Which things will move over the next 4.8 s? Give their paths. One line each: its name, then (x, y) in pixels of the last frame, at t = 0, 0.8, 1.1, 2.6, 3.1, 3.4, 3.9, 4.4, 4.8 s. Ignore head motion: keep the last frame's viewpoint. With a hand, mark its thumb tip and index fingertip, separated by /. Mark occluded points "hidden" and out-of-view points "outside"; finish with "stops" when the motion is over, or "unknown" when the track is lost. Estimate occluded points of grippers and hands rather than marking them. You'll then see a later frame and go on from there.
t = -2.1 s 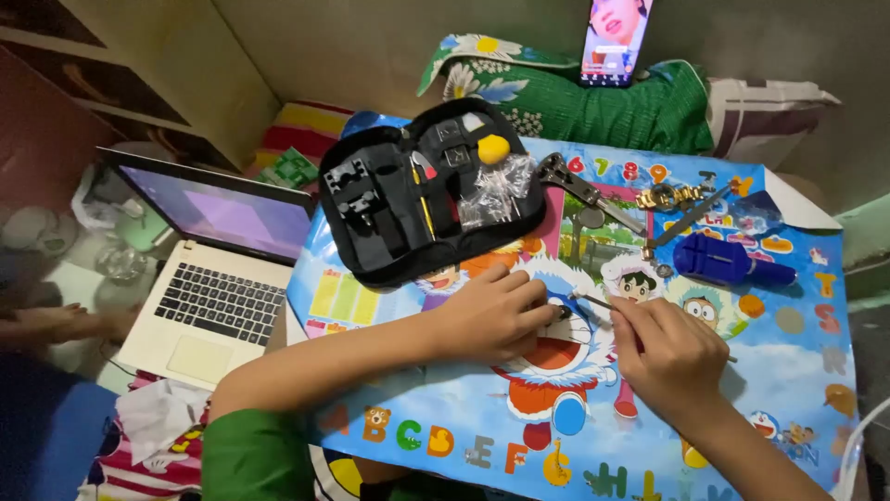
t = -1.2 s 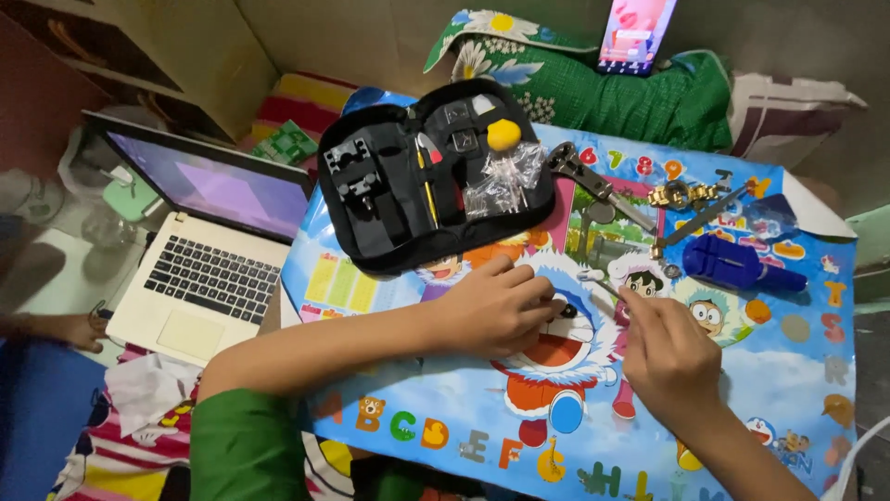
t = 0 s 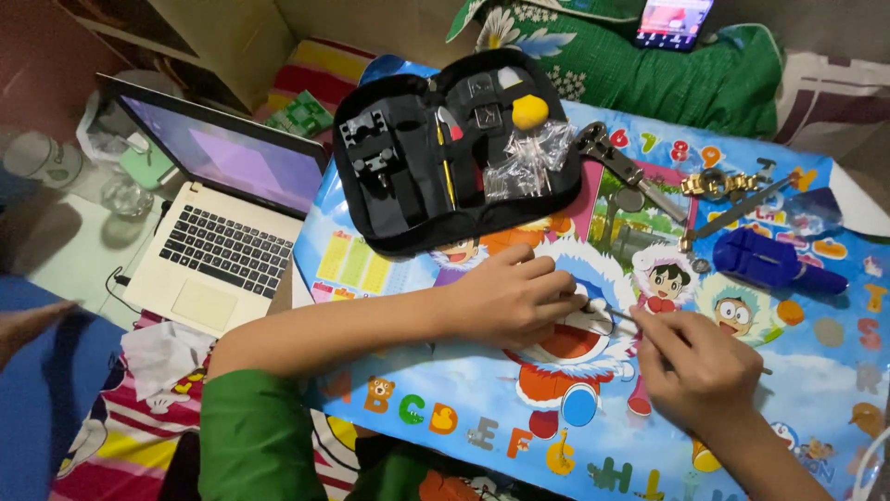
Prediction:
thin metal tweezers with white cotton tip: (623, 316) (628, 318) (625, 320) (623, 322) (620, 321) (618, 322) (611, 320) (603, 310) (597, 316)
small round black watch movement: (581, 298) (583, 299) (569, 301) hidden hidden hidden (571, 297) (559, 294) (565, 302)
left hand: (563, 318)/(579, 301) (556, 311)/(586, 294) (558, 300)/(574, 292) (559, 302)/(540, 300) (560, 307)/(547, 300) (541, 303)/(547, 297) (543, 300)/(557, 298) (541, 292)/(548, 284) (559, 305)/(560, 292)
right hand: (657, 324)/(632, 306) (666, 330)/(644, 311) (662, 332)/(637, 312) (655, 331)/(638, 313) (651, 331)/(636, 314) (652, 333)/(632, 314) (636, 331)/(623, 316) (633, 321)/(616, 309) (627, 327)/(615, 308)

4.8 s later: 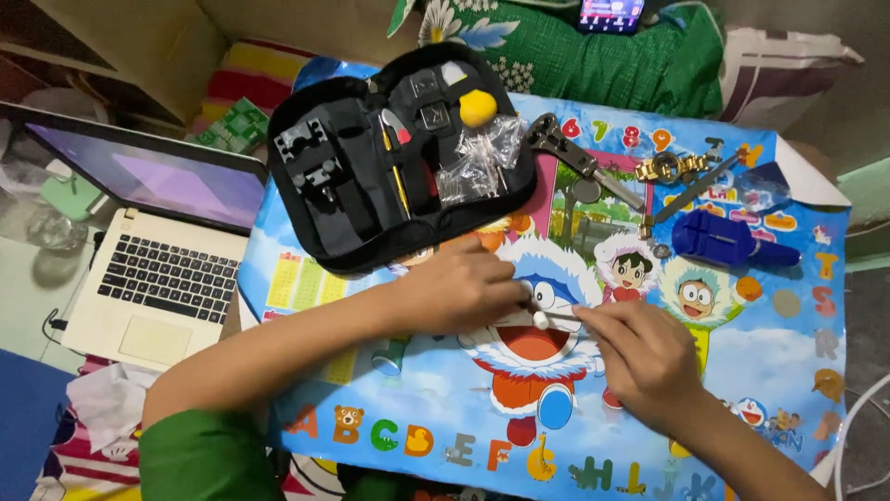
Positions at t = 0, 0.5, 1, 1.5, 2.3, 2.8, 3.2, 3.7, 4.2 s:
thin metal tweezers with white cotton tip: (563, 316) (561, 329) (569, 332) (575, 329) (586, 312) (580, 303) (578, 303) (582, 306) (591, 304)
small round black watch movement: (530, 305) (529, 335) (532, 340) (537, 333) (544, 302) stops
left hand: (524, 309)/(525, 294) (517, 293)/(524, 287) (497, 346)/(519, 352) (495, 348)/(519, 341) (505, 322)/(535, 313) (508, 338)/(533, 310) (507, 337)/(534, 310) (510, 345)/(537, 309) (504, 342)/(532, 316)
right hand: (594, 324)/(580, 307) (592, 332)/(573, 317) (603, 338)/(584, 329) (605, 335)/(587, 324) (616, 317)/(603, 311) (615, 311)/(595, 296) (624, 312)/(591, 296) (621, 317)/(599, 297) (628, 309)/(604, 297)

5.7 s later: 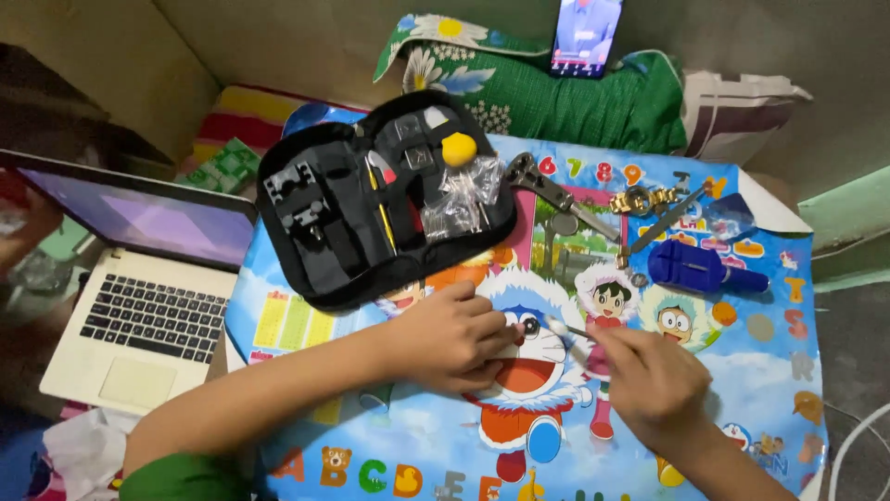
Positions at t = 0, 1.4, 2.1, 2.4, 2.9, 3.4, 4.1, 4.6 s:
left hand: (503, 368)/(515, 335) (507, 364)/(519, 332) (507, 367)/(520, 330) (507, 375)/(525, 327) (506, 375)/(524, 327) (504, 370)/(524, 329) (498, 403)/(531, 371) (503, 376)/(528, 335)
right hand: (602, 338)/(595, 326) (606, 337)/(592, 324) (597, 332)/(594, 325) (608, 328)/(590, 325) (609, 344)/(576, 323) (611, 338)/(584, 320) (607, 350)/(594, 328) (604, 341)/(592, 324)

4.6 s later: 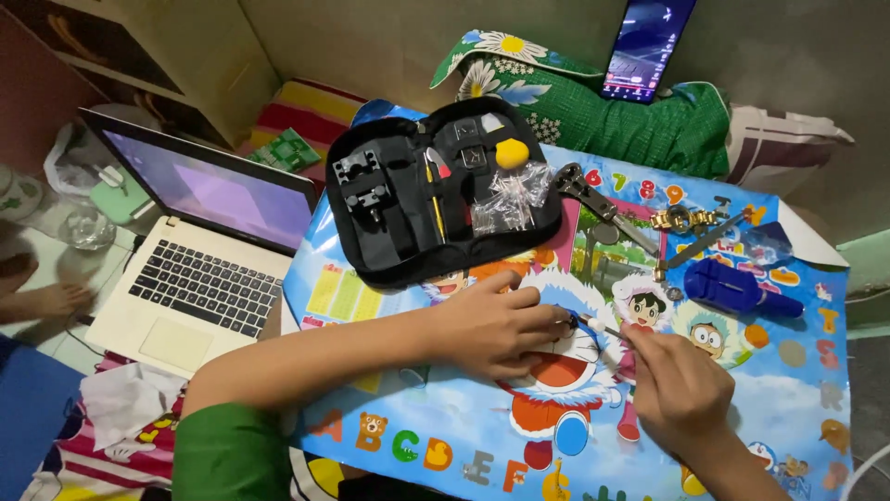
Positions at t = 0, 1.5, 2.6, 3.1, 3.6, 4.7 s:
thin metal tweezers with white cotton tip: (615, 333) (607, 324) (599, 334) (599, 336) (596, 329) (607, 340)
left hand: (540, 367)/(566, 331) (540, 347)/(560, 319) (540, 342)/(561, 314) (538, 352)/(561, 314) (523, 316)/(564, 309) (523, 321)/(562, 309)
right hand: (639, 345)/(629, 327) (638, 345)/(625, 320) (648, 347)/(613, 328) (637, 344)/(614, 331) (647, 345)/(611, 322) (643, 348)/(622, 332)

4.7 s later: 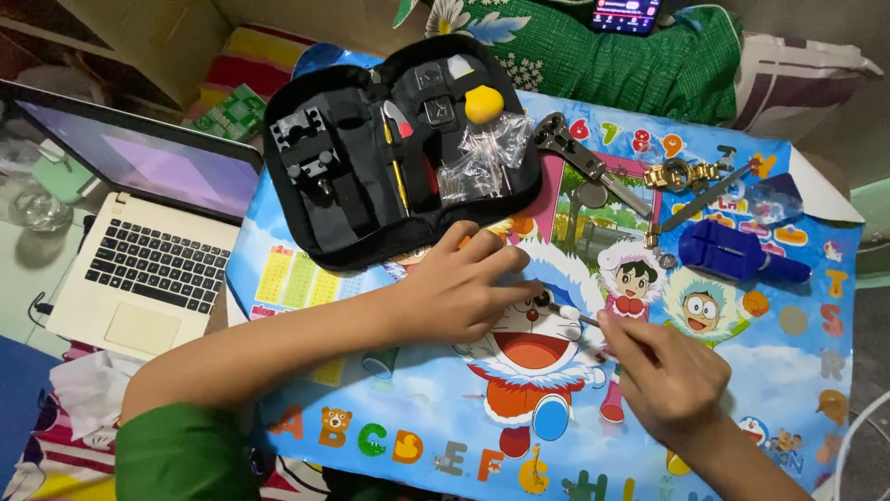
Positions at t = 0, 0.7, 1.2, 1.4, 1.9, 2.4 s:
thin metal tweezers with white cotton tip: (590, 320) (576, 309) (578, 308) (574, 312) (581, 306) (572, 318)
left hand: (499, 301)/(540, 287) (502, 300)/(539, 287) (502, 300)/(539, 285) (499, 301)/(536, 286) (498, 300)/(537, 287) (519, 293)/(534, 290)
right hand: (630, 328)/(606, 312) (611, 319)/(591, 304) (641, 334)/(592, 306) (635, 333)/(590, 310) (634, 320)/(591, 299) (637, 333)/(585, 308)

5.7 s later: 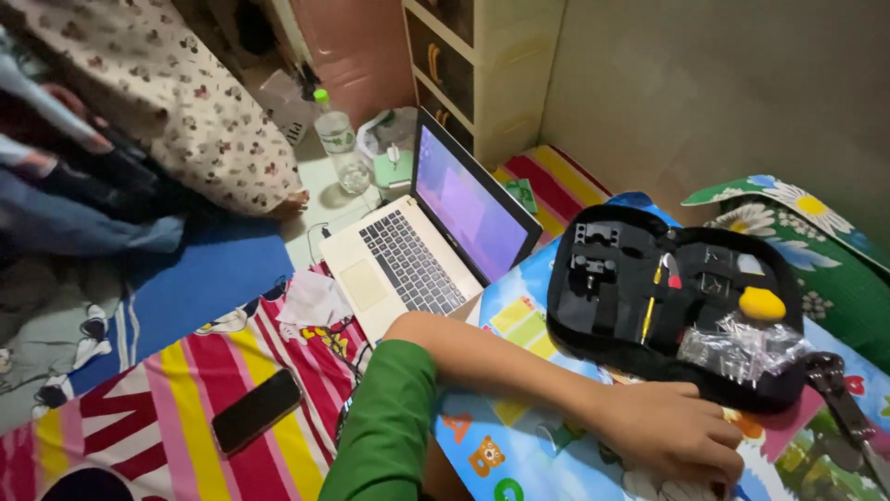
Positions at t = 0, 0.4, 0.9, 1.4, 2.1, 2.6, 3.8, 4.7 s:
left hand: (718, 480)/(726, 476) (723, 487)/(730, 471) (703, 500)/outside (707, 500)/outside (719, 489)/(762, 493) (713, 498)/outside (759, 482)/(780, 471) outside

